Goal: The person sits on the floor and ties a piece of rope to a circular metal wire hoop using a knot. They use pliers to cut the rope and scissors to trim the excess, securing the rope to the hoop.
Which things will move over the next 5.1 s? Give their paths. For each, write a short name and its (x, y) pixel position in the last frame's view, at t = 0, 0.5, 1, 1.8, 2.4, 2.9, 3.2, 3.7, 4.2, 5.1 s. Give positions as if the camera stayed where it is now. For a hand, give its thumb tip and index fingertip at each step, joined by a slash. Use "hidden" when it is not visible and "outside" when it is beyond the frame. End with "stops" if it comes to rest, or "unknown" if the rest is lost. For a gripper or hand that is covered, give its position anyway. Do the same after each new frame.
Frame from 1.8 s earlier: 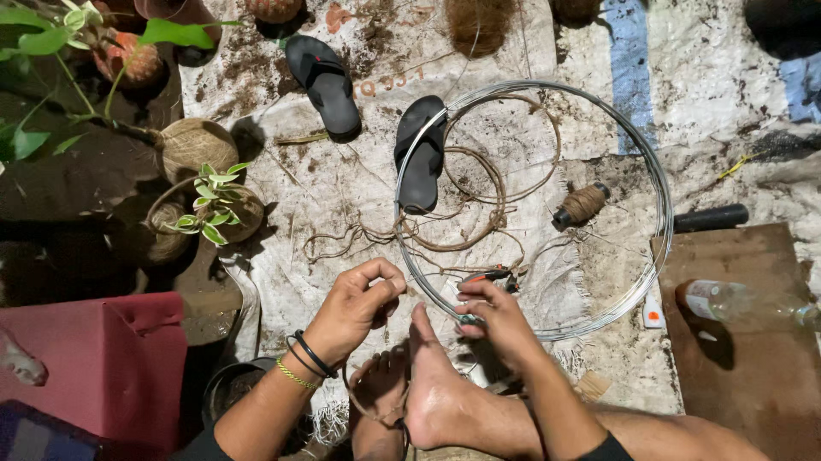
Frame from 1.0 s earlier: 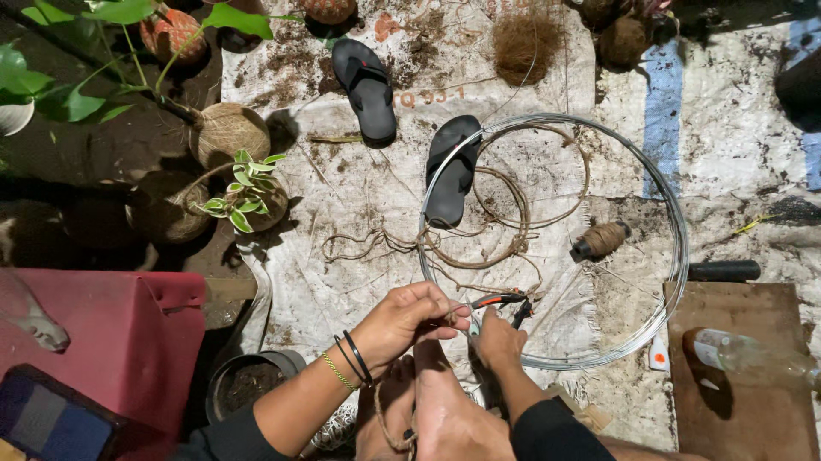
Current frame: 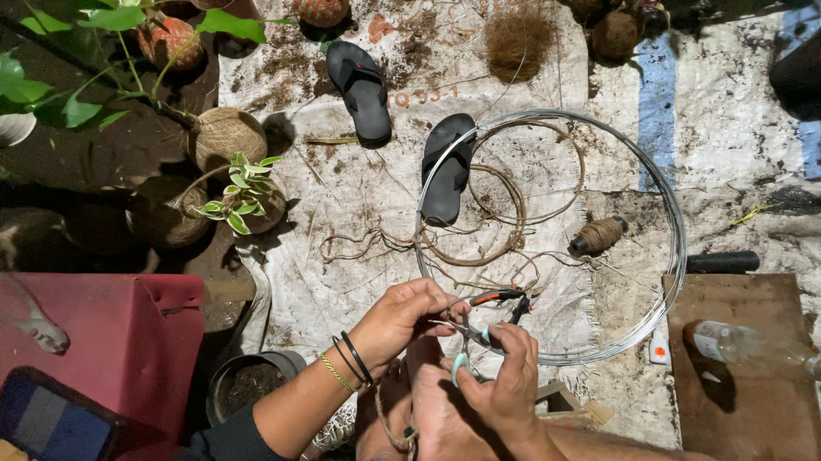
scissors with mint-green handles: (468, 343) (471, 343) (471, 339) (478, 341) (477, 342) (528, 328) (489, 334) (482, 337) (481, 325) (481, 325)
twine-wrapped wire hanger with hook: (444, 321) (446, 321) (449, 317) (449, 317) (448, 316) (447, 308) (452, 308) (458, 312) (459, 312) (469, 325)
left hand: (442, 295)/(442, 308) (445, 297)/(447, 310) (444, 300)/(449, 311) (446, 302)/(449, 315) (445, 304)/(447, 315) (438, 293)/(441, 302) (439, 299)/(444, 309) (445, 306)/(446, 317) (445, 305)/(448, 314) (464, 322)/(462, 330)
right hand: (460, 364)/(496, 327) (455, 360)/(486, 325) (460, 358)/(486, 320) (468, 366)/(483, 331) (469, 366)/(482, 335) (513, 328)/(531, 307) (476, 342)/(502, 323) (490, 333)/(486, 328) (466, 330)/(471, 309) (485, 344)/(481, 344)

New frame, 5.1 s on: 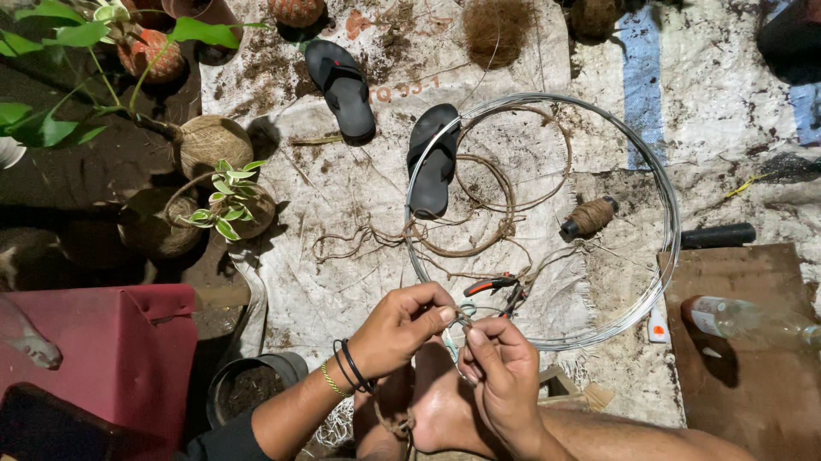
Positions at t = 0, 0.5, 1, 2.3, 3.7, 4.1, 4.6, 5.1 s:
twine-wrapped wire hanger with hook: (459, 316) (461, 319) (467, 325) (464, 348) (469, 343) (473, 347) (456, 337) (455, 318)
strand of brown twine: (470, 332) (466, 327) (467, 329) (462, 340) (461, 329) (463, 323) (452, 321) (465, 330)
left hand: (452, 313)/(452, 322) (451, 323)/(459, 326) (463, 324)/(461, 332) (459, 356)/(452, 353) (461, 342)/(450, 342) (466, 352)/(455, 357) (457, 344)/(462, 336) (444, 317)/(440, 320)
right hand: (477, 334)/(473, 335) (470, 334)/(468, 338) (469, 336)/(466, 342) (467, 339)/(466, 334) (464, 321)/(467, 302) (463, 311)/(463, 303) (464, 327)/(455, 318) (479, 352)/(474, 333)

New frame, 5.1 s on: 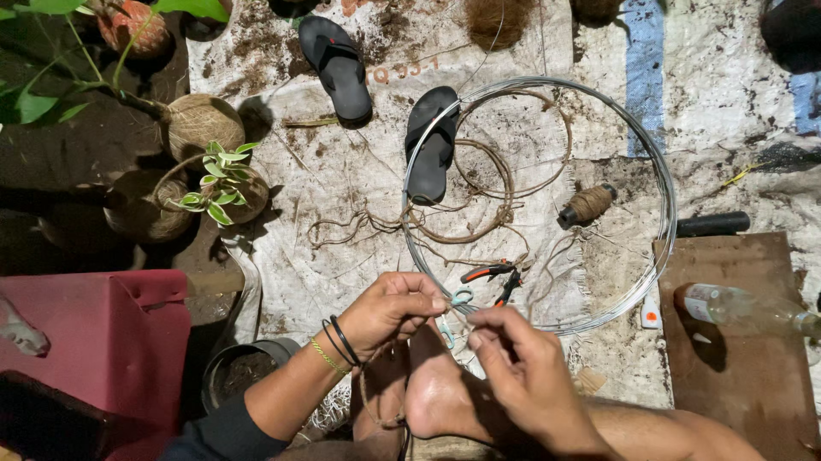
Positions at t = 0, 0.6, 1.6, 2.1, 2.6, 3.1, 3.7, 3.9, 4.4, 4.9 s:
twine-wrapped wire hanger with hook: (452, 305) (461, 330) (464, 333) (466, 336) (465, 339) (464, 343) (465, 344) (448, 328) (450, 323) (456, 330)
strand of brown twine: (462, 318) (469, 323) (465, 328) (468, 331) (467, 335) (466, 338) (460, 322) (450, 315) (452, 340) (459, 348)
left hand: (440, 305)/(436, 307) (449, 330)/(449, 331) (456, 334)/(453, 334) (456, 335)/(456, 335) (459, 336)/(456, 339) (455, 339)/(446, 338) (456, 329)/(452, 329) (452, 315)/(460, 312) (441, 314)/(444, 308) (449, 324)/(449, 316)
right hand: (476, 340)/(471, 321) (479, 322)/(476, 320) (467, 325)/(476, 301) (472, 334)/(469, 303) (471, 330)/(464, 301) (466, 336)/(465, 308) (463, 300)/(453, 281) (454, 318)/(452, 303) (461, 360)/(460, 340) (476, 357)/(465, 346)

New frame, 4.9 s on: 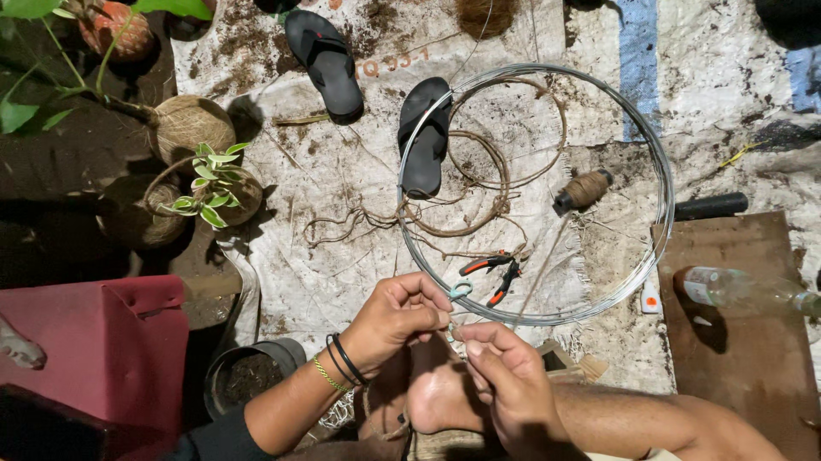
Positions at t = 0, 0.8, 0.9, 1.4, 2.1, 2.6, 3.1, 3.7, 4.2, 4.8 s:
twine-wrapped wire hanger with hook: (452, 321) (455, 326) (455, 325) (454, 328) (453, 327) (473, 340) (460, 338) (470, 334) stops
left hand: (444, 317)/(444, 308) (446, 325)/(450, 320) (443, 323)/(449, 320) (449, 326)/(449, 323) (447, 313)/(445, 317) (455, 340)/(444, 346) (461, 343)/(443, 348) (451, 326)/(455, 334) (438, 321)/(445, 337) (457, 334)/(448, 352)
right hand: (472, 348)/(462, 337) (474, 353)/(462, 334) (474, 355)/(462, 333) (473, 359)/(459, 336) (465, 359)/(461, 336) (466, 330)/(463, 336) (457, 324)/(479, 312) (468, 353)/(461, 350) (462, 322)/(458, 325) (468, 327)/(462, 324)

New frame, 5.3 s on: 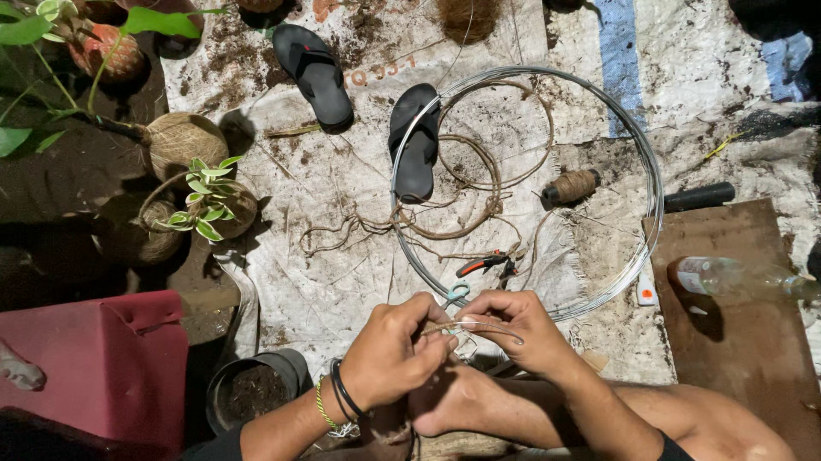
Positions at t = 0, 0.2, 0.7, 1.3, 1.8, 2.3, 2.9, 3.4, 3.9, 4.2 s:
twine-wrapped wire hanger with hook: (464, 327) (465, 326) (467, 334) (466, 326) (467, 326) (467, 332) (465, 323) (463, 321) (474, 342) (478, 336)
strand of brown twine: (446, 327) (449, 326) (460, 334) (452, 325) (456, 324) (457, 330) (461, 338) (481, 342) (473, 323) (464, 316)
left hand: (450, 338)/(439, 331) (451, 333)/(443, 339) (448, 335)/(450, 356) (454, 333)/(441, 315) (454, 330)/(439, 335) (450, 324)/(442, 342) (444, 323)/(439, 329) (459, 323)/(453, 326) (465, 345)/(457, 341) (464, 342)/(458, 336)
right hand: (465, 323)/(462, 321) (466, 323)/(462, 321) (470, 327)/(466, 323) (470, 321)/(465, 319) (468, 321)/(465, 320) (467, 325)/(465, 324) (472, 346)/(474, 349) (504, 362)/(487, 368) (490, 296)/(481, 306) (469, 295)/(466, 306)

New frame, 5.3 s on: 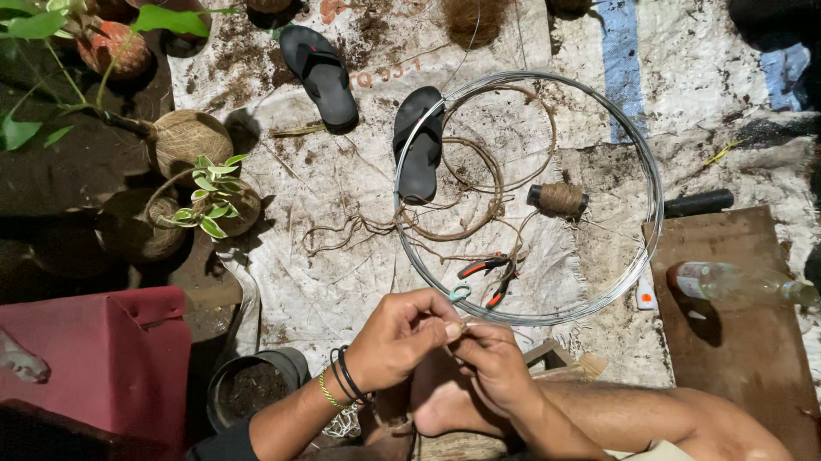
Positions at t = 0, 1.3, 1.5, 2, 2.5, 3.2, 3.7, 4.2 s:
twine-wrapped wire hanger with hook: (464, 327) (450, 315) (454, 314) (475, 345) (475, 335) (473, 321) (467, 344) (461, 358)
strand of brown twine: (452, 350) (453, 312) (456, 328) (463, 346) (471, 324) (469, 343) (454, 348) (457, 335)
left hand: (454, 328)/(453, 331) (443, 322)/(439, 320) (443, 314)/(443, 314) (457, 347)/(455, 340) (462, 344)/(454, 337) (457, 321)/(452, 319) (444, 329)/(444, 347) (453, 350)/(442, 359)
right hand: (451, 340)/(441, 334) (475, 325)/(486, 325) (464, 356)/(465, 338) (462, 348)/(455, 340) (477, 314)/(480, 311) (478, 371)/(480, 358) (464, 363)/(460, 353) (460, 325)/(466, 323)

